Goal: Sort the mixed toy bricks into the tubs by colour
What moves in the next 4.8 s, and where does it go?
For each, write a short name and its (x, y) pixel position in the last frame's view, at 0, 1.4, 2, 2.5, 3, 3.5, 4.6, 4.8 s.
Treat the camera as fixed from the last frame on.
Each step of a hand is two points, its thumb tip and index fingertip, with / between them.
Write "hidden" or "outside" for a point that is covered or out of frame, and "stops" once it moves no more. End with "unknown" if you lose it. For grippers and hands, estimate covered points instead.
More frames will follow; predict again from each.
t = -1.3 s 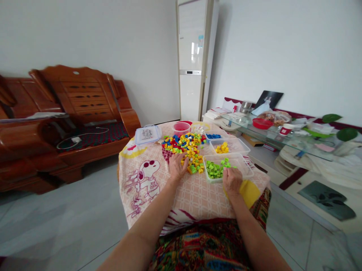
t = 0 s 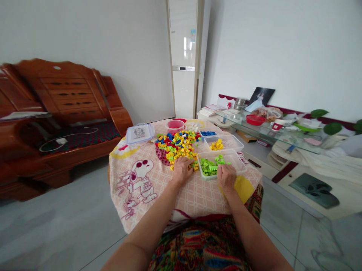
left hand: (191, 167)/(194, 162) (188, 158)/(190, 155) (192, 161)/(195, 158) (200, 162)/(201, 158) (196, 162)/(199, 156) (197, 163)/(198, 163) stops

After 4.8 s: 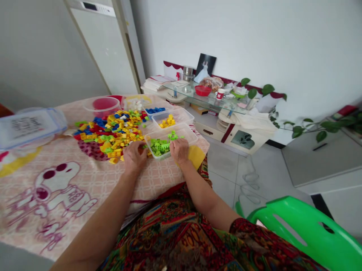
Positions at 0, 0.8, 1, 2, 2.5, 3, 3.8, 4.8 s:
small green toy brick: hidden hidden hidden hidden hidden (106, 150) (116, 147) hidden
left hand: (147, 149)/(146, 146) (145, 146)/(142, 142) (145, 146)/(143, 142) (147, 146)/(149, 139) (102, 149)/(103, 142) (111, 151)/(107, 144) (119, 147)/(120, 140) (110, 154)/(117, 150)

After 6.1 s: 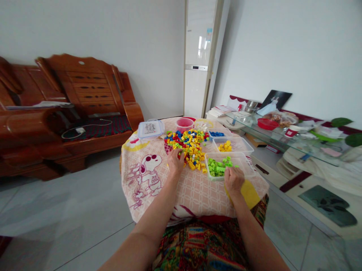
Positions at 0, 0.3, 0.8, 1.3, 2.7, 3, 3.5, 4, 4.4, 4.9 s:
small green toy brick: hidden hidden hidden hidden hidden hidden hidden (184, 155) (212, 164) hidden
left hand: (182, 153)/(183, 151) (207, 163)/(210, 161) (180, 154)/(183, 150) (178, 156)/(180, 153) (172, 155)/(175, 150) (173, 157)/(175, 154) (173, 156)/(174, 155) (184, 153)/(185, 153) (211, 166)/(215, 167) (173, 157)/(172, 153)

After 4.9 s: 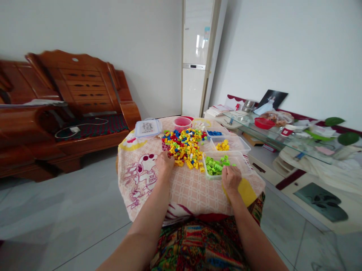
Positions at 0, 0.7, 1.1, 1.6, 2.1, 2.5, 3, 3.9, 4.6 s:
left hand: (170, 157)/(170, 153) (186, 154)/(189, 153) (209, 165)/(213, 163) (177, 155)/(179, 151) (178, 155)/(178, 153) (195, 157)/(197, 154) (201, 161)/(205, 157) (183, 157)/(186, 156) (185, 157)/(187, 158)

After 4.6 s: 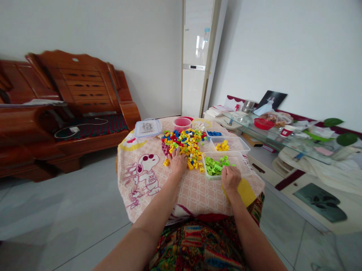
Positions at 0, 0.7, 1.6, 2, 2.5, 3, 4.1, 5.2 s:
left hand: (185, 157)/(186, 158) (201, 160)/(203, 159) (189, 157)/(189, 158) (191, 158)/(194, 154) (189, 158)/(191, 159) (192, 161)/(193, 162) (196, 158)/(199, 156) (196, 158)/(197, 156)

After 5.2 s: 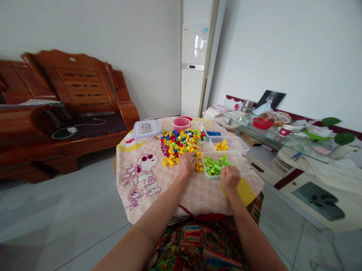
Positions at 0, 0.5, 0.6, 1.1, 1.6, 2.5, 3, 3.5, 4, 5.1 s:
left hand: (196, 158)/(197, 156) (206, 162)/(209, 162) (206, 162)/(210, 161) (192, 158)/(196, 155) (194, 161)/(196, 160) (193, 161)/(196, 160) (194, 161)/(196, 159) (202, 161)/(205, 158) (194, 157)/(196, 153) (188, 157)/(192, 154)

